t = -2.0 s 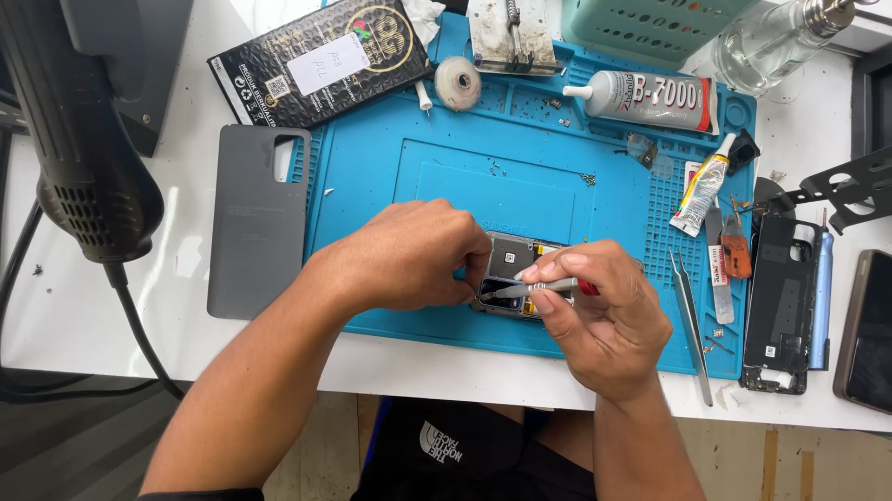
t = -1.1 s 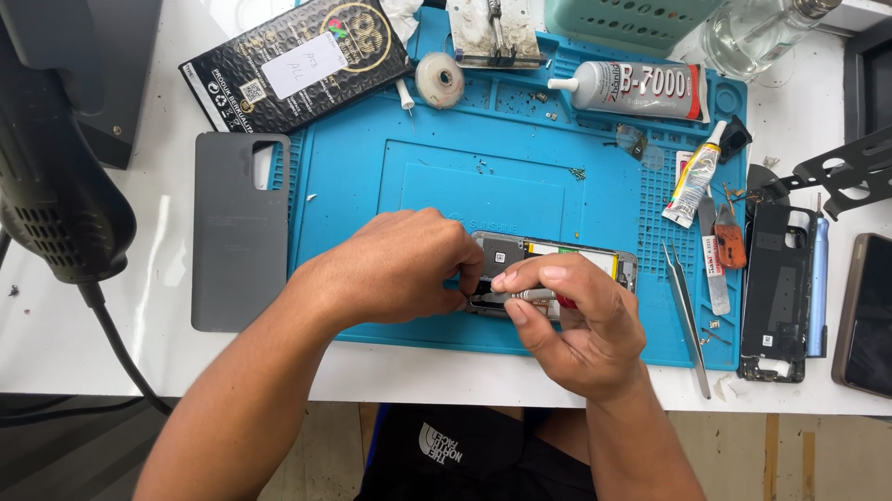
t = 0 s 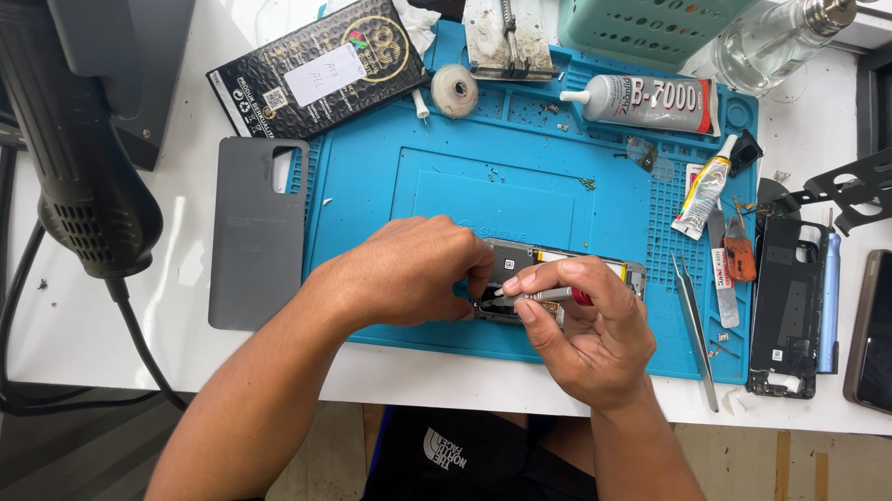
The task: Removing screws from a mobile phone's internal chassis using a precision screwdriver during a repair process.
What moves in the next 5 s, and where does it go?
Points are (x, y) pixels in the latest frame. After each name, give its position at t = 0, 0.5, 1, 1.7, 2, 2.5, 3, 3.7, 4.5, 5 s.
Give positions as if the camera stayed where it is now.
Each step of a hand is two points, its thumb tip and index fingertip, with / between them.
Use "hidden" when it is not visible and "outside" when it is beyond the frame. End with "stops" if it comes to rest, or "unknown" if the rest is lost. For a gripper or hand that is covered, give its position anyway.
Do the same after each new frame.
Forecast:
silver precision screwdriver with red cap: (545, 295) (554, 292) (560, 271) (540, 284) (543, 286) (549, 281) stops
left hand: (460, 314)/(472, 298) (467, 315)/(474, 301) (460, 265)/(453, 266) (479, 181)/(488, 177) (493, 183)/(500, 181) (468, 180)/(484, 178) (477, 240)/(496, 239) (467, 282)/(478, 281) (466, 290)/(478, 295) (465, 290)/(477, 292)
right hand: (525, 305)/(562, 262) (533, 303)/(580, 258) (543, 279)/(596, 227) (519, 288)/(557, 250) (518, 293)/(551, 266) (522, 288)/(571, 246) (527, 291)/(573, 248) (530, 296)/(568, 255) (536, 295)/(583, 253) (533, 292)/(581, 253)

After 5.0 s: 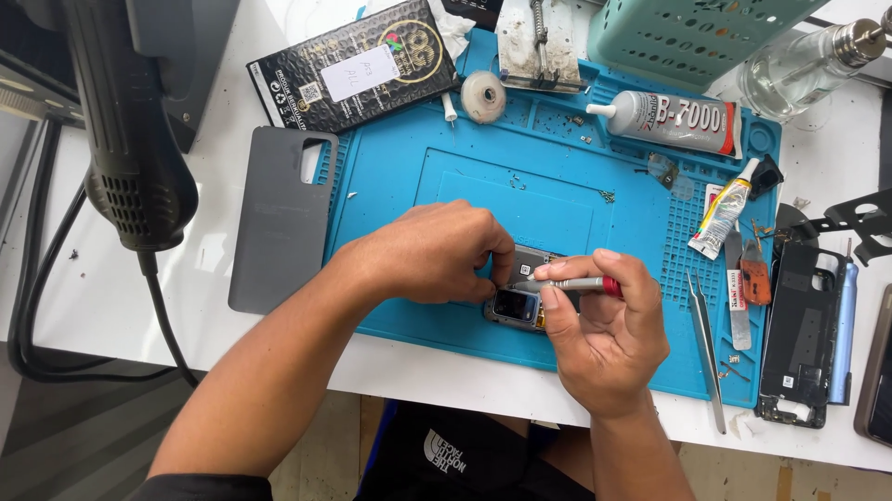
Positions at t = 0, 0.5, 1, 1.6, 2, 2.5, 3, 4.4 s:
silver precision screwdriver with red cap: (567, 284) (573, 282) (577, 277) (577, 272) (578, 274) (582, 269) (597, 268) (593, 269)
left hand: (480, 289)/(492, 291) (480, 286)/(490, 291) (478, 283)/(491, 290) (480, 284)/(491, 287) (477, 287)/(491, 284) (480, 289)/(492, 284) (479, 270)/(485, 281) (485, 266)/(488, 279)
right hand: (548, 293)/(600, 257) (558, 296)/(606, 254) (559, 289)/(607, 245) (555, 287)/(609, 244) (552, 286)/(609, 245) (565, 280)/(622, 236) (586, 272)/(646, 229) (582, 274)/(637, 233)

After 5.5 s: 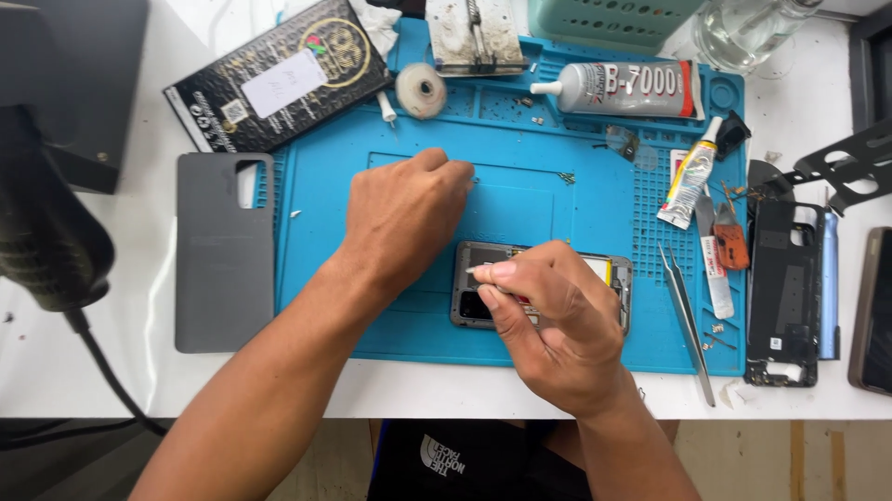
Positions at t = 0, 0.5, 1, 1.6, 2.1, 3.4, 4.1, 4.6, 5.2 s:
silver precision screwdriver with red cap: (507, 284) (530, 277) (530, 269) (540, 260) (541, 271) (549, 264) (550, 258) (545, 265) (542, 271)
left hand: (459, 180)/(436, 208) (484, 219)/(483, 219) (480, 260)/(487, 266) (466, 277)/(495, 276) (466, 281)/(460, 291) (468, 286)/(467, 291) (468, 287)/(464, 293) (471, 286)/(460, 289) (479, 291)/(469, 291)
right hand: (487, 289)/(494, 273) (506, 284)/(534, 255) (513, 276)/(533, 239) (512, 265)/(555, 226) (509, 274)/(554, 240) (530, 273)/(584, 224) (529, 268)/(589, 219) (527, 278)/(577, 225) (522, 280)/(567, 232)

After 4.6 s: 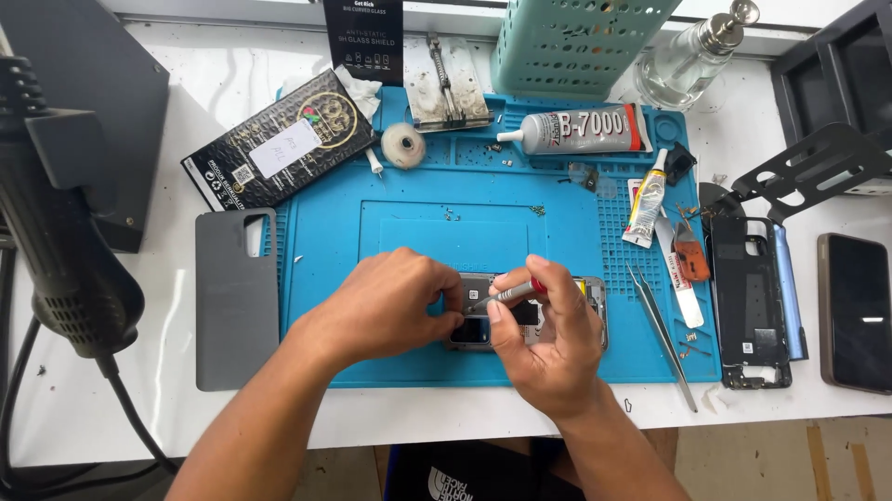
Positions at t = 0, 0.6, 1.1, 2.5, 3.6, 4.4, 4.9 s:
left hand: (450, 318)/(440, 322) (458, 322)/(448, 323) (453, 321)/(459, 320) (444, 312)/(456, 308) (452, 316)/(454, 317) stops
right hand: (497, 306)/(533, 257) (492, 309)/(524, 264) (487, 305)/(517, 265) (494, 300)/(507, 259) (489, 306)/(505, 264) (495, 302)/(511, 259) (494, 305)/(512, 260)

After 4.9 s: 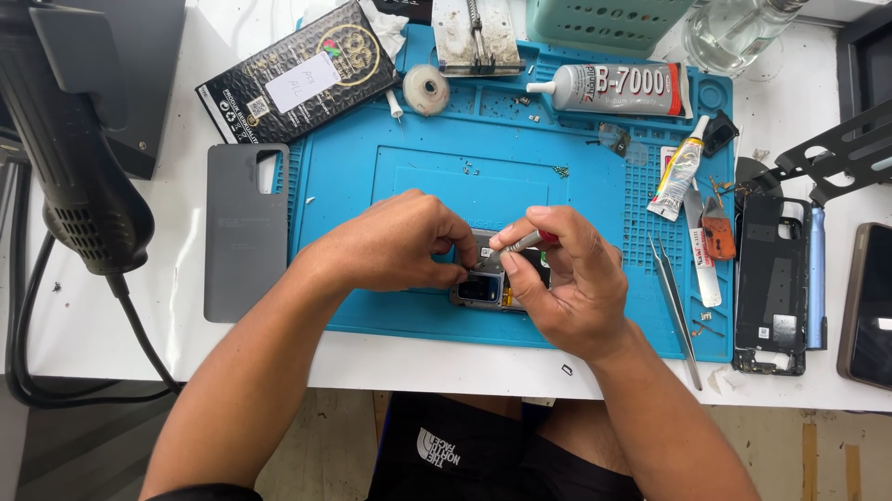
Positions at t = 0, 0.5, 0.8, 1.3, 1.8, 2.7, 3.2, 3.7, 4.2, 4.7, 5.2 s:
silver precision screwdriver with red cap: (520, 244) (531, 238) (533, 238) (530, 237) (523, 245) (517, 248) (512, 253) (518, 255) (529, 251) (565, 232) (555, 222)
left hand: (458, 272)/(464, 271) (458, 277)/(470, 267) (460, 278)/(472, 266) (459, 278)/(471, 266) (459, 278)/(471, 266) (459, 278)/(470, 267) (460, 280)/(470, 266) (459, 279)/(470, 267) (465, 272)/(469, 270) (462, 167)/(471, 163) (462, 162)/(473, 158)
right hand: (507, 258)/(531, 211) (515, 255)/(547, 199) (516, 255)/(553, 198) (515, 254)/(547, 199) (508, 259)/(534, 206) (500, 261)/(523, 215) (500, 263)/(523, 224) (502, 265)/(524, 224) (510, 263)/(544, 217) (549, 238)/(605, 188) (541, 232)/(587, 178)

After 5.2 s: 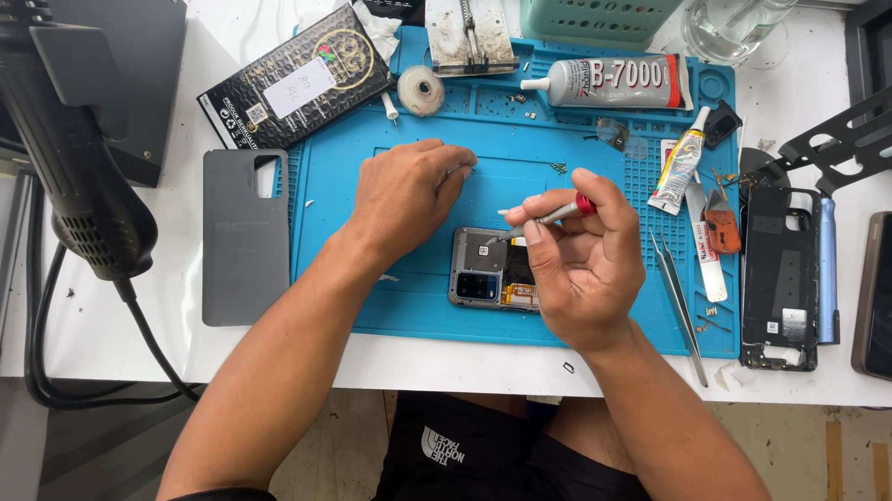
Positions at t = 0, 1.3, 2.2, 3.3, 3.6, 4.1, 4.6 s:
silver precision screwdriver with red cap: (548, 218) (492, 235) (481, 225) (492, 224) stops
left hand: (459, 161)/(470, 157) (458, 161)/(468, 155) (454, 243)/(460, 241) (458, 247)/(462, 242) stops
right hand: (535, 229)/(578, 174) (483, 241)/(500, 210) (467, 231)/(465, 202) (468, 238)/(501, 191) (473, 229)/(501, 185) (471, 233)/(493, 188) (479, 229)/(497, 195)

